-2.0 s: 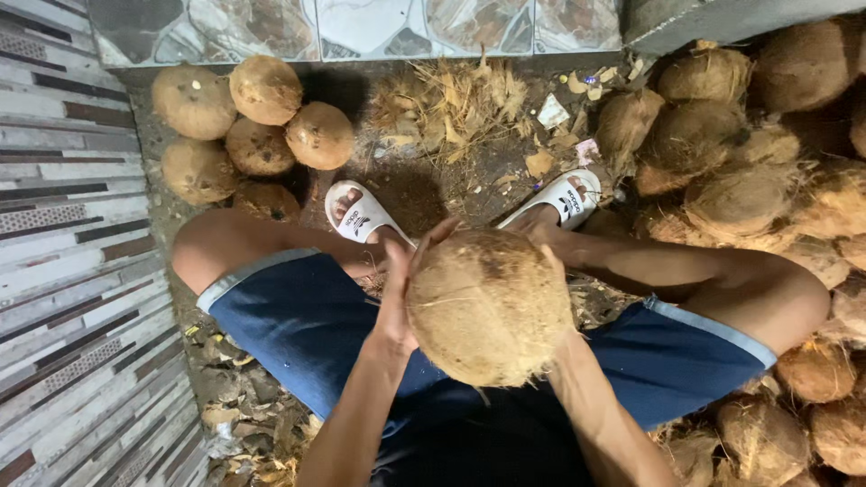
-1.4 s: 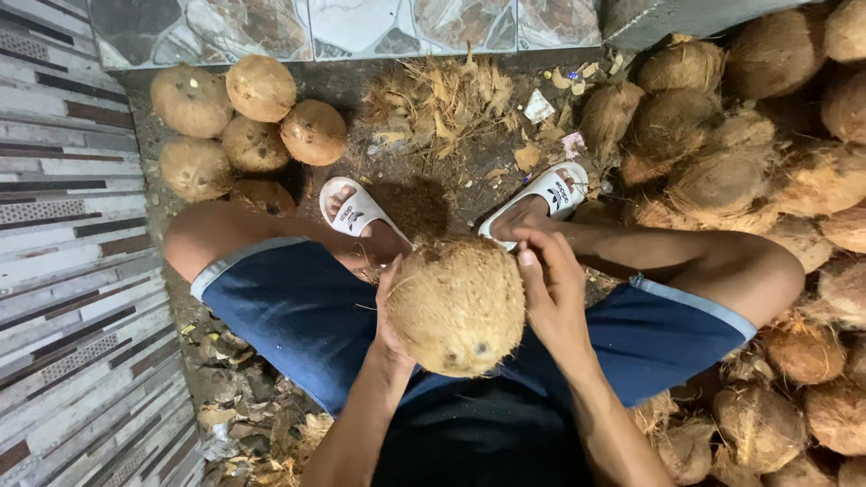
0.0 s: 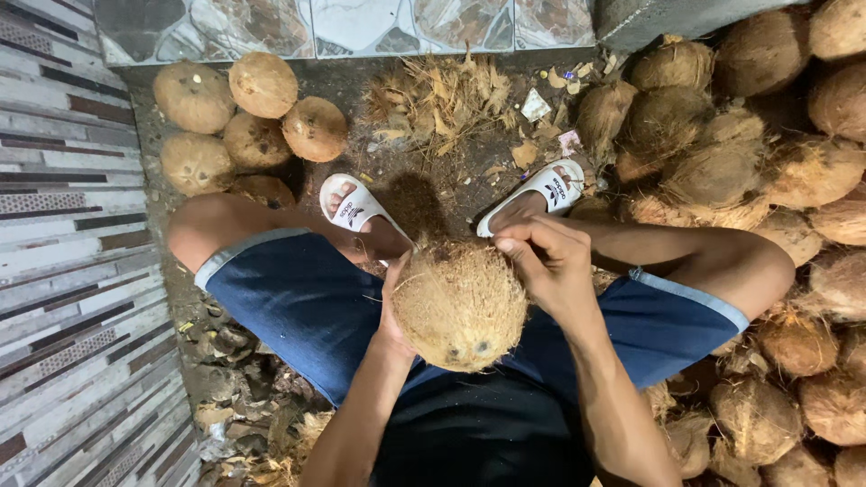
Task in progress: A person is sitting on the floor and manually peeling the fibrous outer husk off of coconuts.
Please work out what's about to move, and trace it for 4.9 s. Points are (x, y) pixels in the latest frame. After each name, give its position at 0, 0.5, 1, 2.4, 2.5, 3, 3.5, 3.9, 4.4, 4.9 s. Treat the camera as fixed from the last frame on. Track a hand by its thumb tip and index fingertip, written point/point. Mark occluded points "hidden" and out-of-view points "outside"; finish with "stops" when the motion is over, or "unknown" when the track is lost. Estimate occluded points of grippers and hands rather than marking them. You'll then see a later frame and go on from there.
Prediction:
large pale coconut: (459, 306) (459, 308) (460, 309) (462, 317) (461, 317) (455, 318) (459, 319) (458, 323) (444, 301) (456, 333)
left hand: (414, 255)/(447, 249) (413, 252)/(447, 249) (416, 255)/(444, 253) (395, 289)/(408, 287) (395, 291)/(408, 289) (394, 304)/(404, 302) (396, 318)/(403, 317) (393, 327)/(398, 328) (420, 310)/(423, 313) (418, 284)/(419, 288)
right hand: (492, 244)/(493, 250) (496, 236)/(495, 251) (472, 260)/(470, 258) (470, 232)/(470, 238) (475, 225)/(474, 234) (505, 208)/(490, 227) (497, 208)/(489, 229) (514, 207)/(498, 223) (532, 202)/(525, 222) (491, 177)/(490, 191)

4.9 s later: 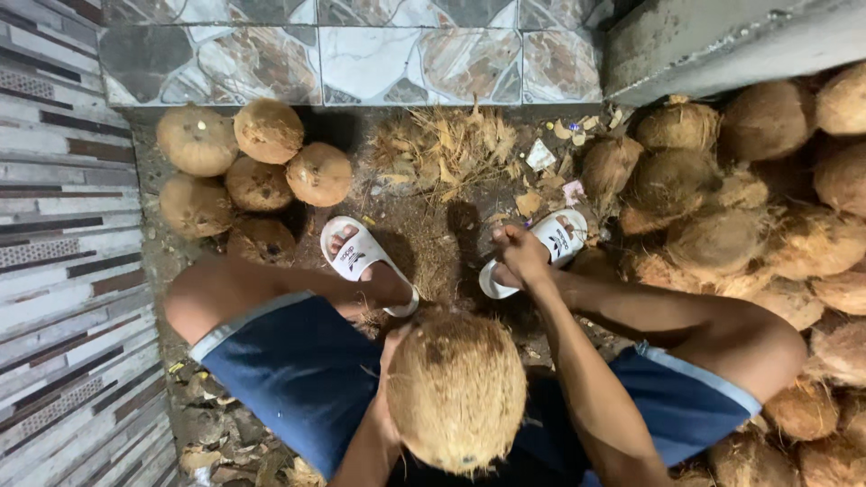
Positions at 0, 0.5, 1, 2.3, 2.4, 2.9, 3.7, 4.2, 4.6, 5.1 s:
large pale coconut: (456, 391) (465, 398) (468, 380) (518, 388) (531, 391) (488, 400) (476, 400) (484, 395) (489, 399) (486, 405)
left hand: (419, 337)/(420, 342) (416, 353)/(444, 401) (422, 358)/(448, 357) (421, 332)/(458, 294) (415, 353)/(459, 306) (422, 333)/(450, 324) (422, 342)/(468, 340) (439, 337)/(471, 331) (446, 335)/(470, 333) (452, 343)/(477, 344)
right hand: (497, 235)/(495, 248) (479, 174)/(481, 178) (465, 145)/(467, 156) (603, 404)/(539, 340) (614, 402)/(553, 348) outside/(557, 350) (469, 441)/(475, 374) (457, 381)/(451, 374) (463, 346)/(469, 362) (476, 313)/(481, 335)

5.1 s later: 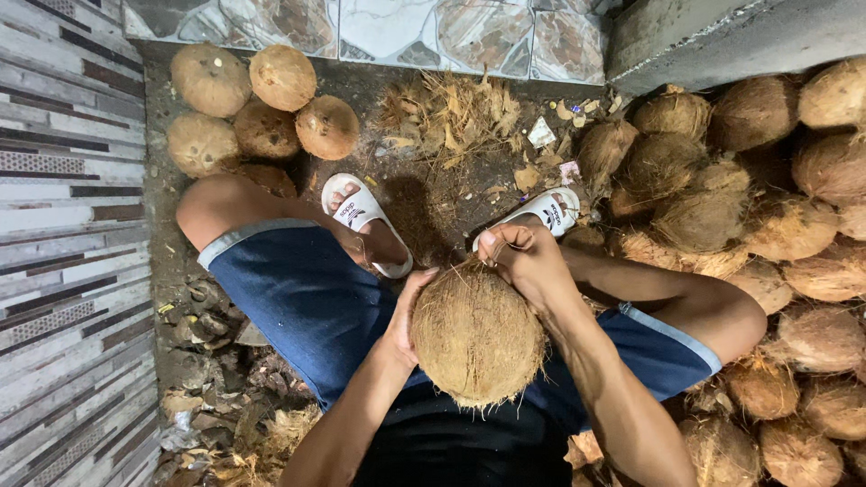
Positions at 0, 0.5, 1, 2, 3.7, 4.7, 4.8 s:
large pale coconut: (476, 335) (480, 338) (479, 341) (455, 304) (471, 315) (266, 9) (216, 10)
left hand: (449, 272)/(471, 283) (459, 280)/(478, 283) (451, 276)/(468, 284) (402, 254)/(436, 251) (404, 265)/(418, 270) outside outside
right hand: (476, 240)/(478, 262) (463, 246)/(467, 272) (514, 207)/(505, 230) (511, 212)/(504, 223) (473, 104)/(513, 87) (188, 6)/outside outside

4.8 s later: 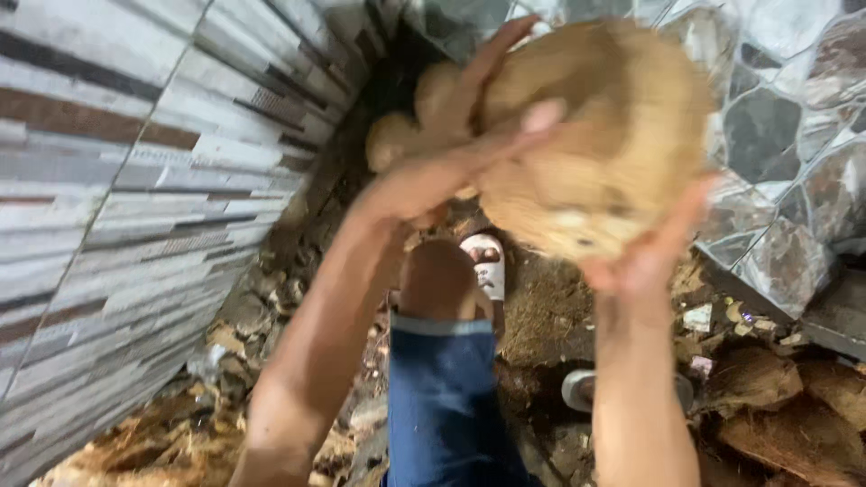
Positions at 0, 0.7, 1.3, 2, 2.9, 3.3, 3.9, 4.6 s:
large pale coconut: (593, 139) (427, 168) (433, 173) (431, 156) (426, 174) stops
left hand: (548, 126)/(527, 28) (424, 141)/(396, 122) (444, 145)/(400, 128) (443, 138)/(402, 124) (427, 187)/(387, 162) (407, 197)/(378, 177) (335, 210)/(349, 206) (685, 466)/(676, 479)
right hand: (689, 197)/(615, 111) (452, 139)/(472, 161) (464, 139)/(478, 168) (430, 150)/(474, 133) (458, 214)/(486, 187) (551, 335)/(558, 317) (650, 463)/(636, 423) (683, 478)/(669, 444)

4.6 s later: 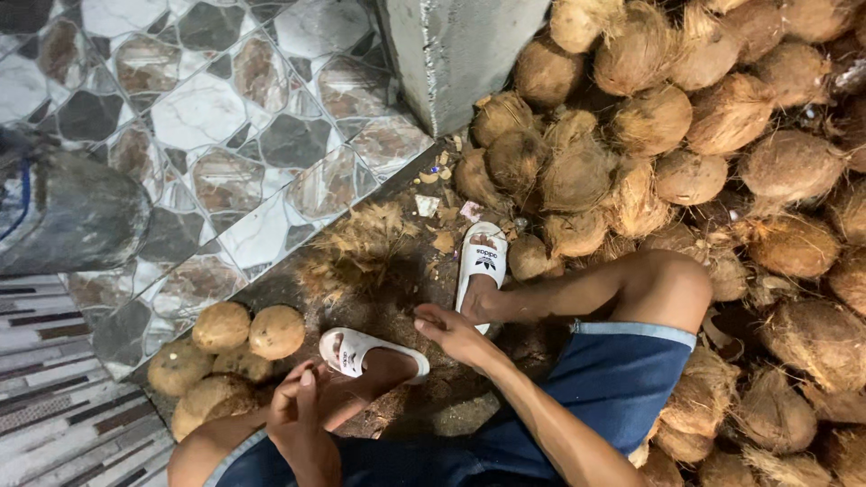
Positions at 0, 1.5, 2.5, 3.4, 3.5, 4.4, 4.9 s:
small dark hairy coconut: (516, 160) (518, 144) (481, 159) (447, 204) (441, 210) (388, 372) (412, 379)
left hand: (308, 378)/(321, 385) (539, 148)/(523, 125) (500, 160)/(452, 141) (456, 205)/(413, 198) (452, 210)/(406, 202) (330, 371)/(365, 350) (366, 373)/(398, 360)
right hand: (418, 328)/(415, 316) (535, 157)/(519, 152) (482, 171)/(474, 179) (452, 217)/(481, 217) (447, 225)/(477, 223) (395, 390)/(381, 323) (384, 398)/(385, 409)

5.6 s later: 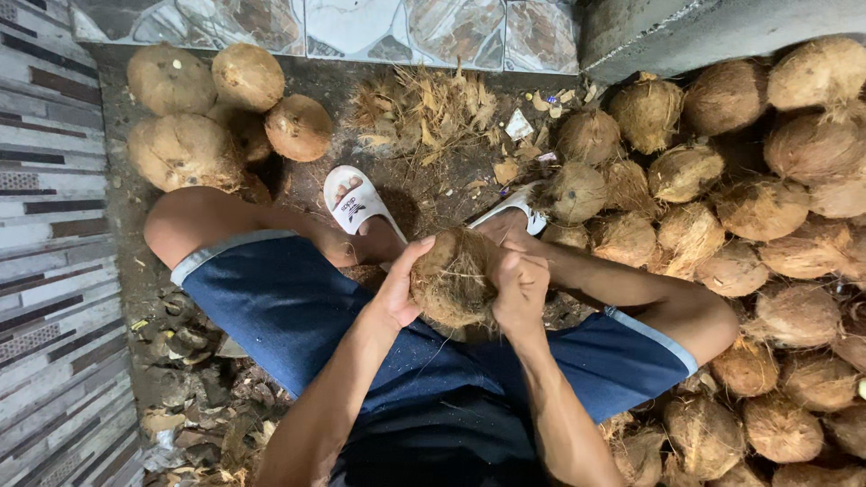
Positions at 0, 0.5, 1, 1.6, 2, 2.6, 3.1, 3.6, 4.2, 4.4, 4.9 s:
small dark hairy coconut: (453, 276) (454, 273) (450, 273) (449, 273) (447, 274) (449, 275) (450, 274) (451, 279) (438, 269) stops
left hand: (436, 246)/(453, 254) (430, 239)/(449, 249) (427, 234)/(448, 248) (427, 231)/(446, 244) (423, 238)/(447, 244) (425, 241)/(449, 246) (426, 239)/(453, 246) (422, 239)/(451, 251) (402, 226)/(442, 236) (409, 226)/(450, 235) (399, 234)/(446, 238)
right hand: (514, 262)/(505, 301) (551, 267)/(500, 270) (510, 257)/(500, 267) (500, 282)/(492, 251) (498, 265)/(490, 273) (492, 265)/(488, 271) (475, 289)/(466, 283) (543, 268)/(521, 287) (500, 305)/(513, 288) (476, 294)/(487, 277) (487, 265)/(485, 256)

